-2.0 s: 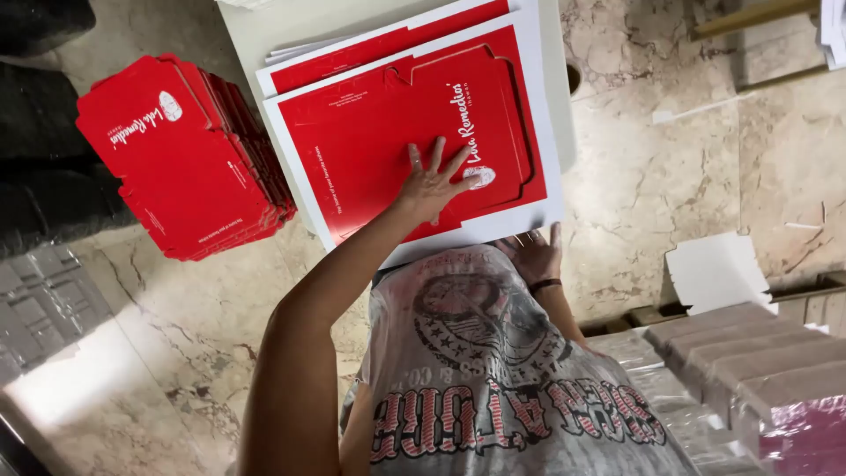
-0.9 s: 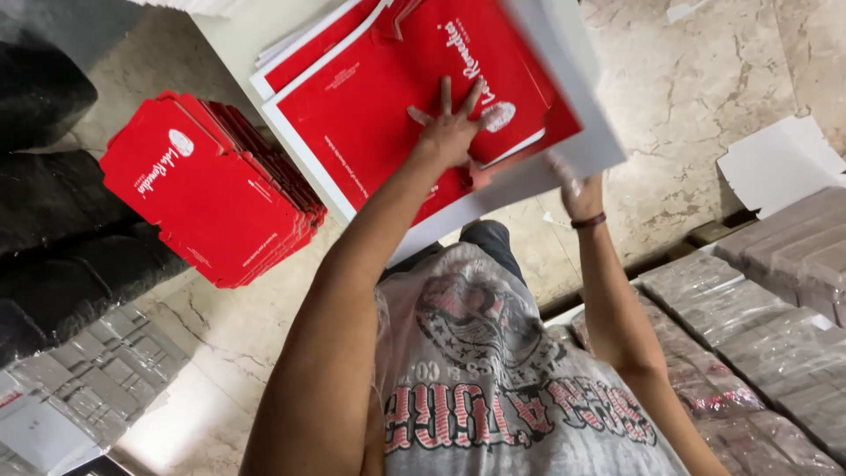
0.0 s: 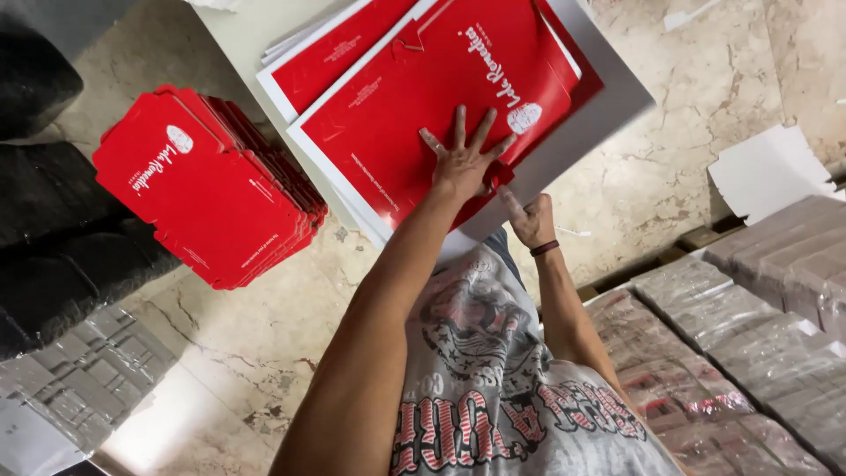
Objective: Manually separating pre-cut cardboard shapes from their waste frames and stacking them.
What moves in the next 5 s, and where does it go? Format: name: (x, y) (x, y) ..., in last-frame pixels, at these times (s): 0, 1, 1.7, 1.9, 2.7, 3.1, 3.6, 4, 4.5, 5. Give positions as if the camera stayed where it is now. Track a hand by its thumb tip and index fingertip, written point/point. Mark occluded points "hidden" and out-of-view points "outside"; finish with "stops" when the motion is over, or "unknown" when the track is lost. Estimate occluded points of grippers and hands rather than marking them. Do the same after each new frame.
red die-cut box blanks: (443, 106) (419, 83) (450, 118) (438, 109) (440, 106) (439, 114) (439, 106) (438, 104) (453, 117) (434, 145)
white and red cardboard waste frames: (463, 112) (453, 95) (457, 115) (446, 109) (447, 110) (451, 116) (453, 106) (449, 107) (463, 120) (434, 141)
left hand: (476, 179)/(510, 138) (471, 170)/(501, 117) (351, 126)/(326, 92) (348, 141)/(320, 107) (463, 229)/(457, 171) (456, 218)/(459, 170) (464, 219)/(459, 159) (450, 205)/(458, 156) (383, 171)/(352, 154) (477, 241)/(467, 230)
right hand: (506, 193)/(509, 206) (485, 209)/(490, 189) (450, 215)/(441, 221) (461, 209)/(460, 217) (482, 204)/(486, 210) (488, 198)/(493, 203) (486, 210)/(504, 233) (488, 207)/(486, 204) (497, 230)/(502, 224) (576, 92)/(598, 82)

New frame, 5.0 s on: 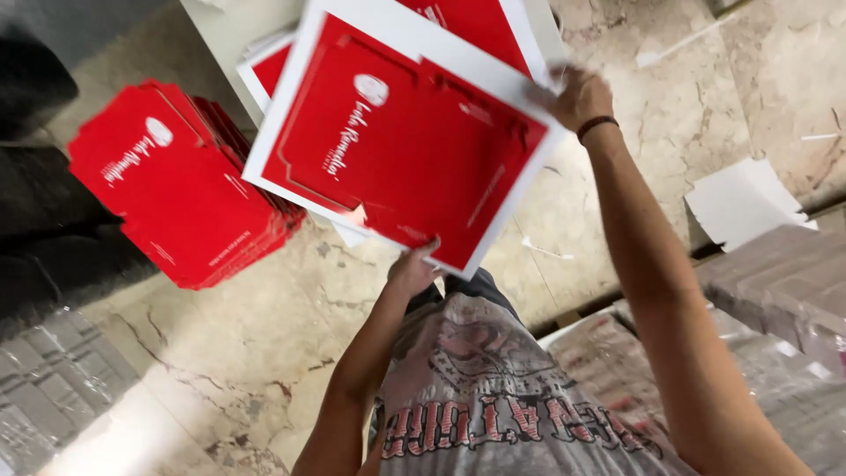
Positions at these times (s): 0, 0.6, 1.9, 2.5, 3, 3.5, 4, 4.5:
red die-cut box blanks: (403, 143) (400, 129) (391, 128) (402, 99) (397, 92) (408, 101) (419, 103) (418, 95)
white and red cardboard waste frames: (403, 139) (400, 124) (392, 117) (402, 85) (397, 82) (410, 88) (420, 90) (418, 84)
left hand: (443, 240)/(436, 232) (473, 235)/(477, 221) (461, 178)/(468, 126) (509, 164)/(497, 97) (500, 158)/(498, 91) (510, 167)/(507, 95) (518, 158)/(518, 88) (517, 152)/(527, 78)
right hand: (539, 95)/(561, 88) (512, 149)/(513, 171) (523, 162)/(524, 181) (505, 150)/(537, 145) (509, 142)/(520, 149) (524, 155)/(518, 182) (546, 141)/(544, 164) (544, 135)/(541, 163)

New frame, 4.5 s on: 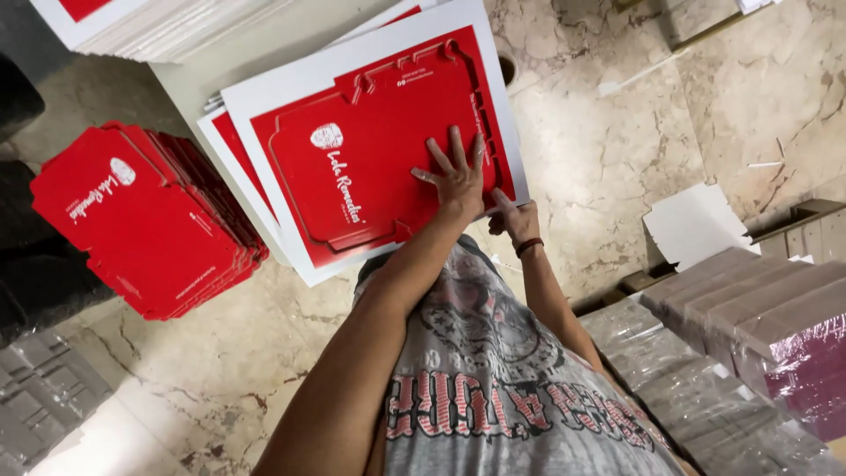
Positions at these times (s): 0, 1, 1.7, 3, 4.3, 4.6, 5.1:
red die-cut box blanks: (378, 148) (383, 149) (406, 157) (396, 159) (396, 166) stops
white and red cardboard waste frames: (378, 139) (385, 140) (405, 150) (396, 146) (355, 140) outside outside
left hand: (471, 202)/(478, 137) (476, 194)/(473, 144) (424, 233)/(422, 171) (324, 203)/(274, 195) (230, 210)/(176, 219) (0, 6)/outside outside
right hand: (495, 188)/(493, 211) (489, 203)/(492, 217) (437, 221)/(441, 231) (536, 141)/(560, 128) (480, 102)/(511, 68) outside outside

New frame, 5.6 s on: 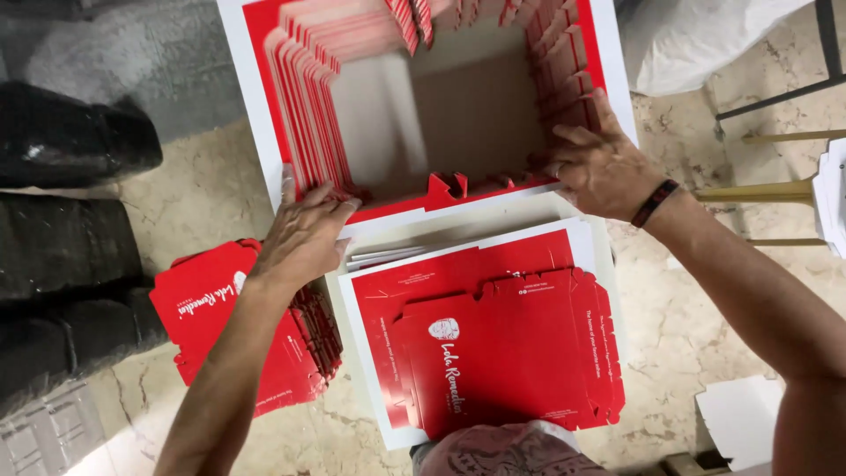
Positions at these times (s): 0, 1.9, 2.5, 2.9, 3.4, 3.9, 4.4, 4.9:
red die-cut box blanks: (509, 354) (467, 364) (230, 318) (229, 325) stops
white and red cardboard waste frames: (430, 86) (417, 148) stops
white-bordered red pre-cut sheets: (449, 271) (449, 271) (449, 271) (449, 271) (449, 271) (480, 324) (478, 324) (471, 330)
left hand: (347, 243)/(355, 200) (317, 447)/(301, 428) unknown
right hand: (558, 181)/(553, 171) (572, 425)/(568, 419) (280, 460)/(286, 446) (393, 467)/(400, 452) (598, 401)/(609, 394) (584, 370)/(596, 362) (590, 365)/(605, 358) (597, 373)/(607, 368)

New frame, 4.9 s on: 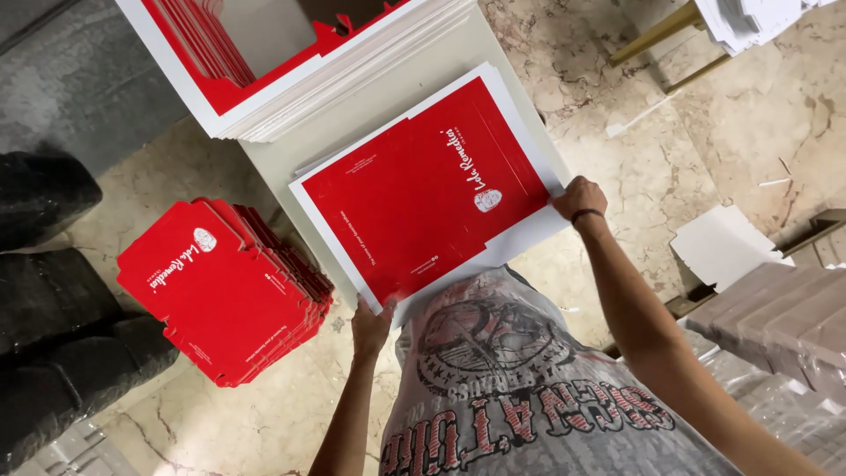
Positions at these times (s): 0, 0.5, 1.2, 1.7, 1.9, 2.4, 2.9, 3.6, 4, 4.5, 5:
white-bordered red pre-cut sheets: (430, 196) (429, 200) (493, 244) (505, 231) (490, 207) (472, 225) (466, 221) (464, 215) (453, 200) (455, 195) (448, 187)
left hand: (393, 300)/(360, 295) (363, 300)/(350, 290) (400, 355)/(378, 338) (294, 313)/(326, 291) (267, 293)/(323, 274) (400, 330)/(374, 316) (505, 236)/(466, 199) (524, 221)/(524, 165) (507, 211)/(512, 152) (499, 197)/(505, 155) (478, 206)/(444, 158)
right hand: (557, 203)/(565, 198) (547, 221)/(547, 224) (610, 211)/(602, 188) (667, 63)/(631, 92) (688, 36)/(653, 54) (593, 231)/(590, 214) (563, 226)/(565, 222) (539, 125)/(533, 141) (505, 127)/(533, 138) (497, 93)/(507, 93) (453, 151)/(467, 144)

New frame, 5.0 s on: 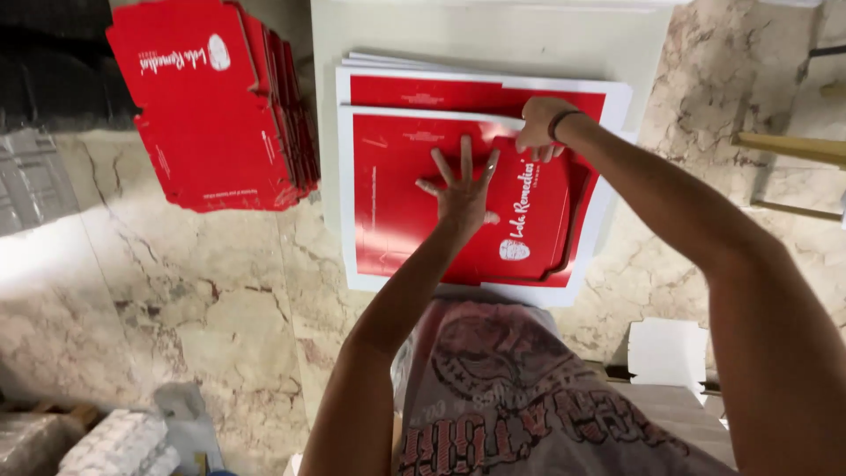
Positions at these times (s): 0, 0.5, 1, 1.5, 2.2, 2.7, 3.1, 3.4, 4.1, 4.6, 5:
white-bordered red pre-cut sheets: (473, 205) (470, 200) (466, 206) (457, 205) (458, 204) (478, 197) (486, 211) (479, 211) (491, 204) (484, 195) (491, 206)
left hand: (492, 222)/(495, 156) (489, 219)/(496, 151) (499, 223)/(495, 148) (449, 275)/(492, 246) (473, 268)/(524, 239) (462, 275)/(510, 241) (476, 276)/(522, 248) (468, 258)/(520, 246) (470, 245)/(518, 243) (473, 255)/(518, 241) (478, 271)/(522, 236)
right hand: (509, 156)/(527, 157) (510, 128)/(535, 145) (669, 213)/(676, 207) (536, 290)/(529, 276) (474, 333)/(479, 323) (483, 287)/(483, 269) (489, 282)/(487, 281) (479, 280)/(473, 302) (483, 280)/(472, 303) (478, 279)/(486, 281) (480, 305)/(482, 294)

